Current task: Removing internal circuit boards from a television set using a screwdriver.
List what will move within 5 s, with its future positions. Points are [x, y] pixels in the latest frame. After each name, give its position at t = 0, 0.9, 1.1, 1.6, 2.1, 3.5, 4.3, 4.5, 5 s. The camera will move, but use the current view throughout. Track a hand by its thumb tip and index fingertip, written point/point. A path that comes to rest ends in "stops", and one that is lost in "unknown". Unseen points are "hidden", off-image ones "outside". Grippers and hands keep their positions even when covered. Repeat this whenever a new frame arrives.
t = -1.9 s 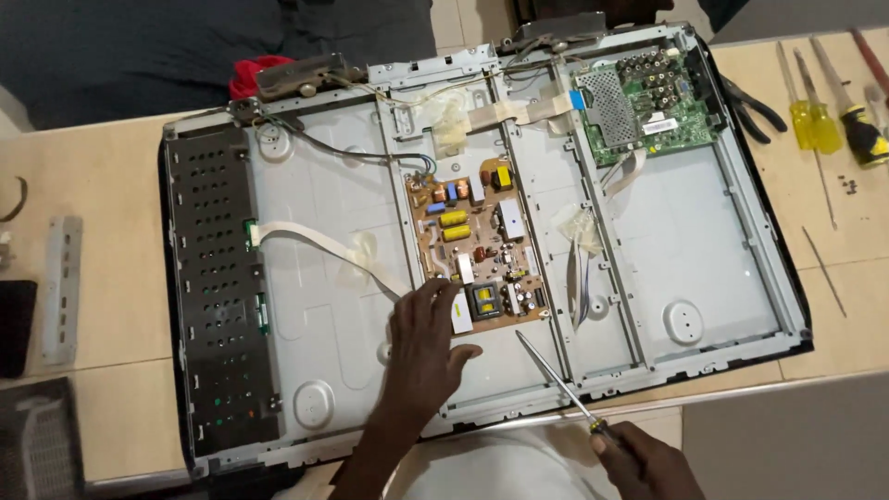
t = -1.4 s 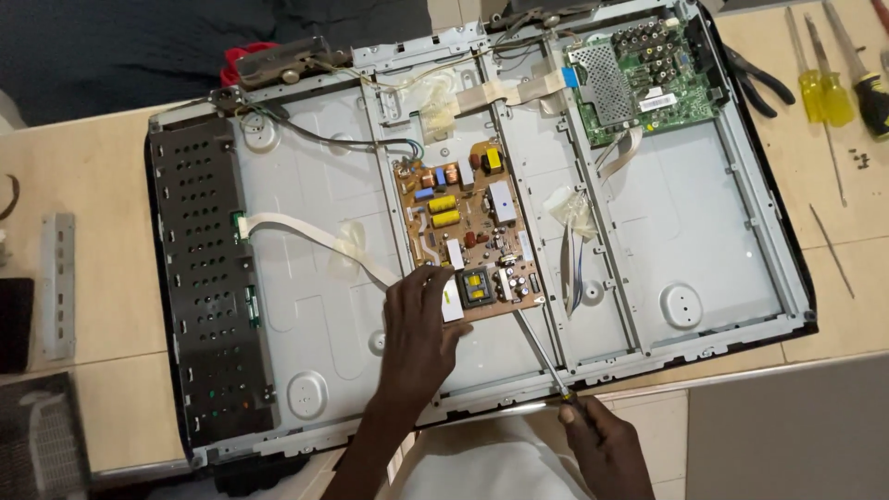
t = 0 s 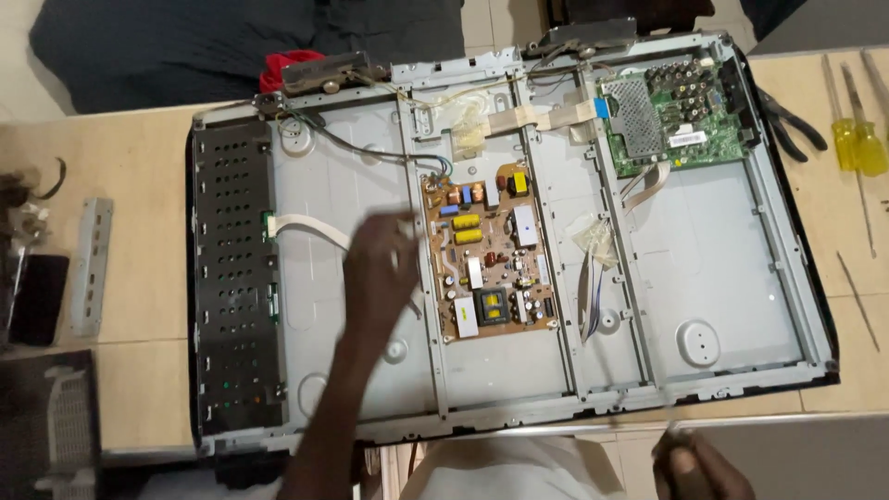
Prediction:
long screwdriver with black and yellow handle: [668, 410] [589, 236] [506, 136] [428, 94] [430, 87] [667, 265] [677, 287] [671, 287] [616, 287]
black power cable with blue wire and connector: [368, 154] [368, 154] [368, 154] [353, 140] stops
left hand: [415, 235]/[414, 243] [415, 189]/[429, 180] [421, 180]/[428, 184] [417, 190]/[425, 181] [414, 193]/[417, 176] [416, 150]/[426, 155] [420, 163]/[433, 164] [418, 161]/[432, 165] [412, 173]/[432, 168]
right hand: [681, 447]/[652, 472] [556, 285]/[578, 300] [486, 200]/[506, 196] [434, 159]/[440, 149] [436, 149]/[450, 141] [619, 311]/[629, 322] [620, 317]/[647, 335] [617, 318]/[641, 334] [577, 323]/[606, 309]

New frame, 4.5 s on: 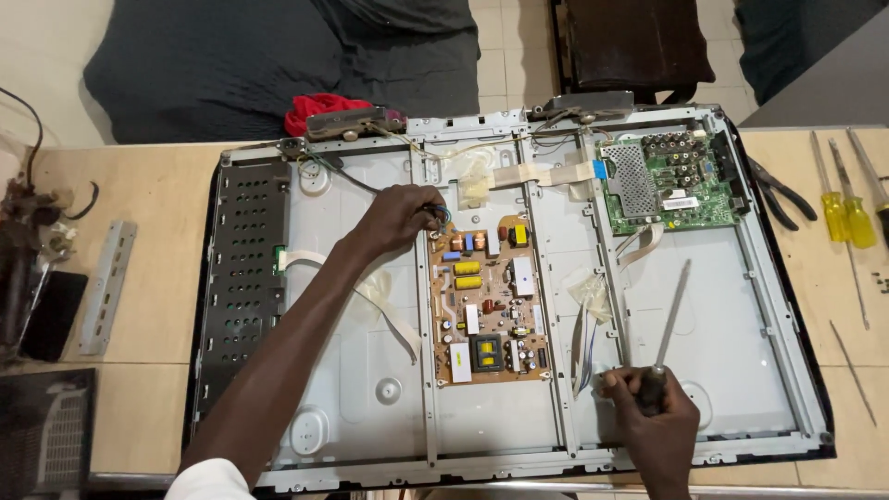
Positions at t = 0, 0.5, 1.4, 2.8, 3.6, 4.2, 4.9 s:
long screwdriver with black and yellow handle: [663, 350] [610, 346] [525, 340] [519, 340] [520, 335] [520, 337] [558, 345]
black power cable with blue wire and connector: [372, 190] [368, 191] [347, 176] [413, 203] [379, 195] [368, 206] [353, 216]
left hand: [427, 213]/[440, 218] [421, 223]/[439, 220] [435, 227]/[435, 224] [401, 200]/[445, 191] [414, 202]/[405, 205] [382, 215]/[385, 224] [427, 227]/[437, 212]
right hand: [611, 377]/[634, 396] [571, 380]/[600, 368] [531, 364]/[541, 351] [535, 362]/[541, 354] [533, 361]/[538, 352] [530, 358]/[538, 353] [540, 362]/[551, 350]

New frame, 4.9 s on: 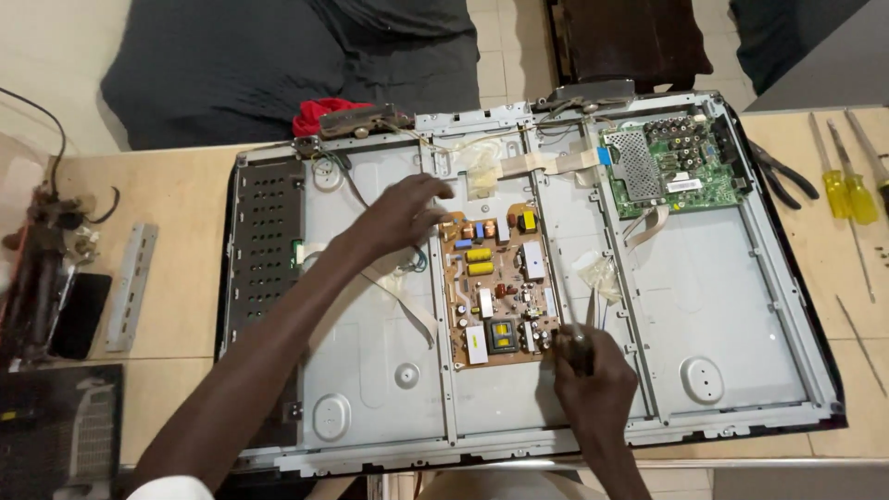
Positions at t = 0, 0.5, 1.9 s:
long screwdriver with black and yellow handle: [574, 322] [558, 349] [644, 326]
brown power supply circuit board: [499, 286] [503, 285] [516, 268]
left hand: [442, 214]/[451, 200] [492, 213]/[468, 227] [495, 179]/[485, 197]
right hand: [558, 339]/[568, 328] [518, 373]/[527, 385] [557, 349]/[588, 373]

